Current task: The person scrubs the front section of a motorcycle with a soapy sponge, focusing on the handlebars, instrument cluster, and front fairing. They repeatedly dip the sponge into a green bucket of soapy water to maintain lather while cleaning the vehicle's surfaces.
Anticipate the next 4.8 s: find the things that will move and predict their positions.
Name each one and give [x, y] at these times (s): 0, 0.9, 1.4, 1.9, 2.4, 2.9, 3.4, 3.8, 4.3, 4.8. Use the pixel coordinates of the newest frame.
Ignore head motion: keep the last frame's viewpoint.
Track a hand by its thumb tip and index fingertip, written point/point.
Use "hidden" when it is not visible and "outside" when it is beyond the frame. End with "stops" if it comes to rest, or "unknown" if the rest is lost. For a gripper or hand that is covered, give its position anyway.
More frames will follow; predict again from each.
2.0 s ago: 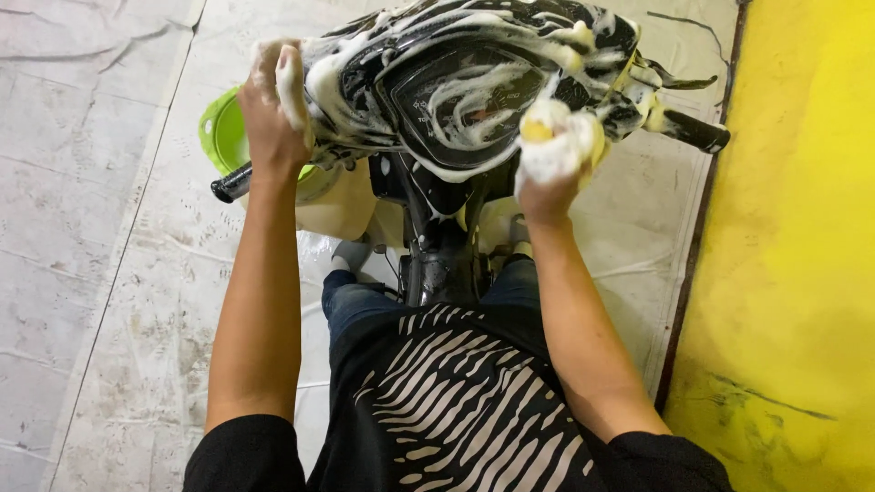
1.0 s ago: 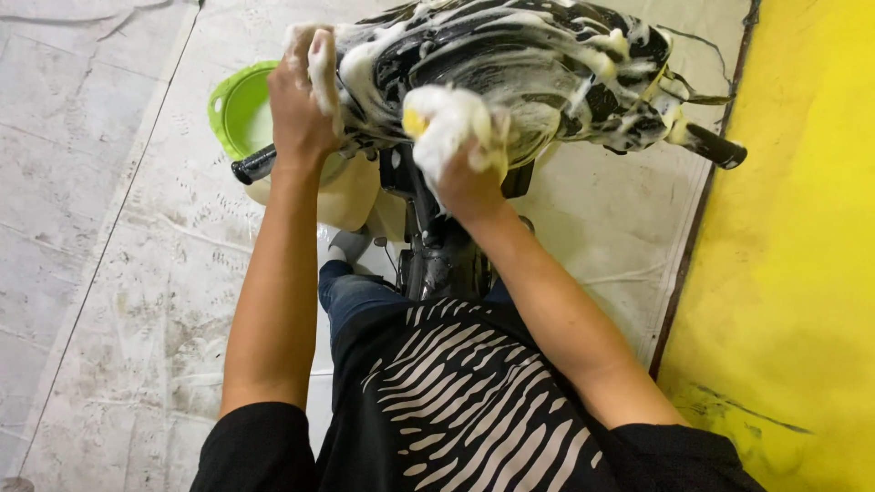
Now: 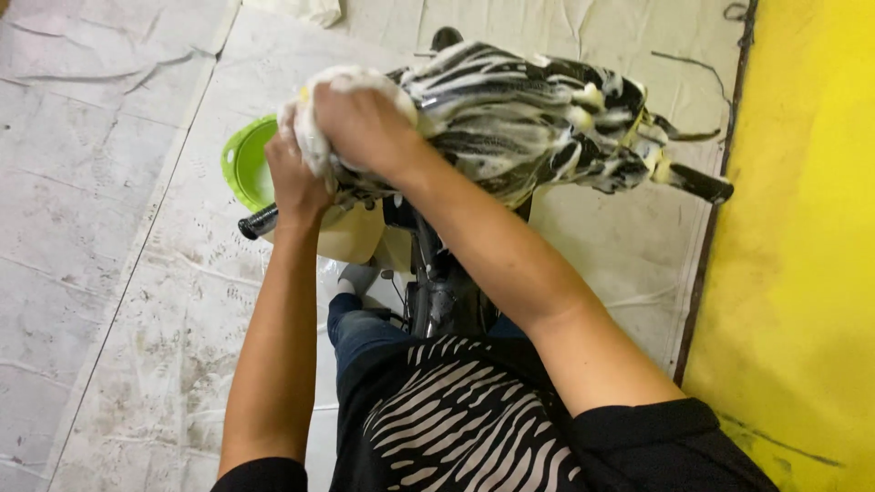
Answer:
soapy yellow sponge: [349, 107] [607, 119] [481, 77] [435, 89] [603, 132] [524, 187] [609, 68] [582, 158] [518, 126] [476, 227]
left hand: [318, 119]/[321, 102] [331, 96]/[348, 92] [311, 93]/[333, 89] [313, 110]/[328, 99] [322, 120]/[334, 94] [325, 121]/[330, 101] [320, 118]/[331, 102] [323, 122]/[329, 100] [325, 113]/[332, 97] [326, 120]/[329, 97]
right hand: [336, 115]/[337, 104] [585, 118]/[625, 88] [454, 57]/[451, 47] [411, 94]/[434, 98] [596, 103]/[608, 84] [492, 189]/[518, 171] [589, 73]/[629, 46] [564, 159]/[578, 135] [487, 123]/[529, 107] [433, 181]/[463, 199]

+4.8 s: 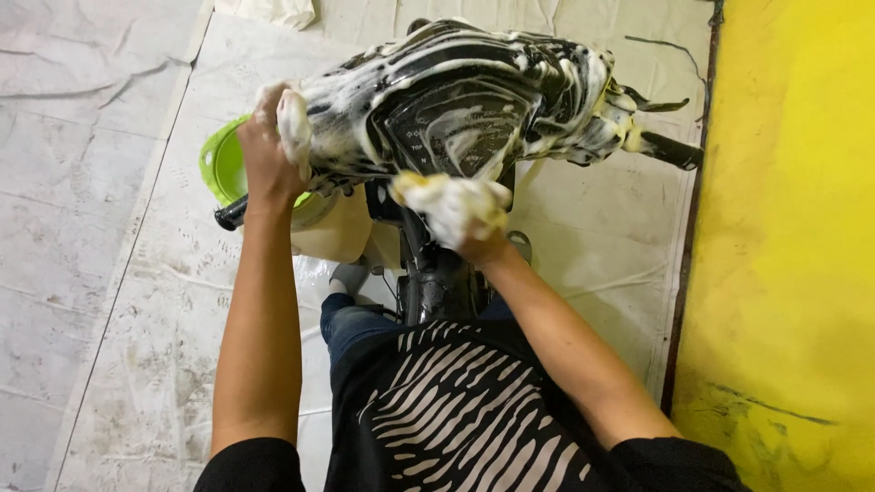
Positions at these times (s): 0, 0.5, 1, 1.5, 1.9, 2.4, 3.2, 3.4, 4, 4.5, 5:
soapy yellow sponge: [451, 202] [447, 140] [562, 156] [569, 43] [392, 36] [370, 156] [623, 114] [624, 73] [490, 153] [447, 76] [361, 85]
left hand: [297, 106]/[300, 84] [297, 110]/[300, 87] [295, 103]/[299, 86] [290, 101]/[298, 85] [278, 90]/[303, 101] [261, 103]/[281, 103] [302, 102]/[316, 91] [306, 102]/[318, 91] [302, 92]/[317, 80] [297, 94]/[295, 73] [246, 99]/[254, 97]
right hand: [407, 160]/[437, 174] [426, 135]/[425, 143] [545, 155]/[563, 129] [552, 47]/[550, 16] [401, 49]/[390, 57] [374, 143]/[372, 138] [613, 103]/[641, 77] [617, 81]/[626, 53] [465, 145]/[525, 113] [424, 85]/[448, 93] [340, 85]/[357, 93]

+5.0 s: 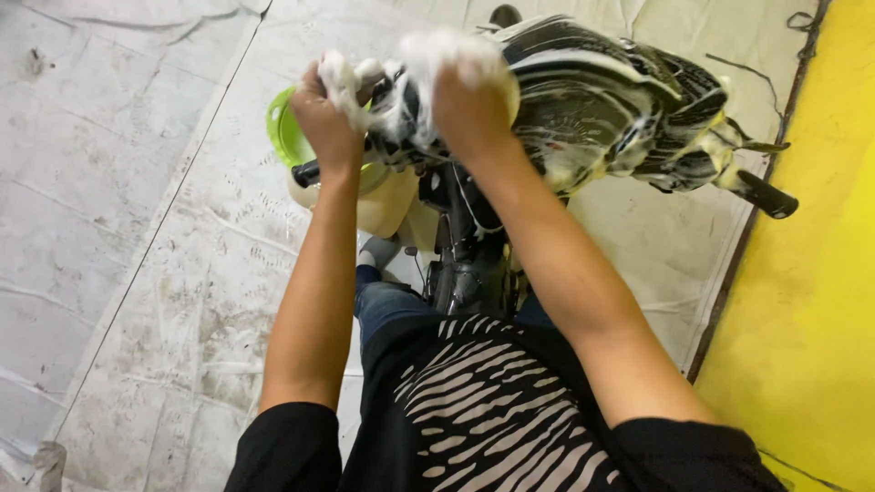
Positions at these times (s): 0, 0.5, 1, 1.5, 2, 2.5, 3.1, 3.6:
soapy yellow sponge: [458, 71] [417, 113] [399, 119] [466, 34] [508, 85] [641, 40] [574, 62] [541, 39]
left hand: [348, 69]/[355, 68] [318, 85]/[333, 80] [326, 84]/[336, 86] [363, 67]/[385, 70] [365, 75]/[380, 74] [388, 66]/[391, 68] [382, 75]/[387, 90] [389, 65]/[391, 84]
right hand: [437, 68]/[450, 79] [414, 132]/[422, 132] [386, 140]/[382, 134] [463, 43]/[463, 50] [509, 92]/[491, 77] [630, 42]/[642, 26] [578, 67]/[552, 48] [540, 53]/[541, 29]

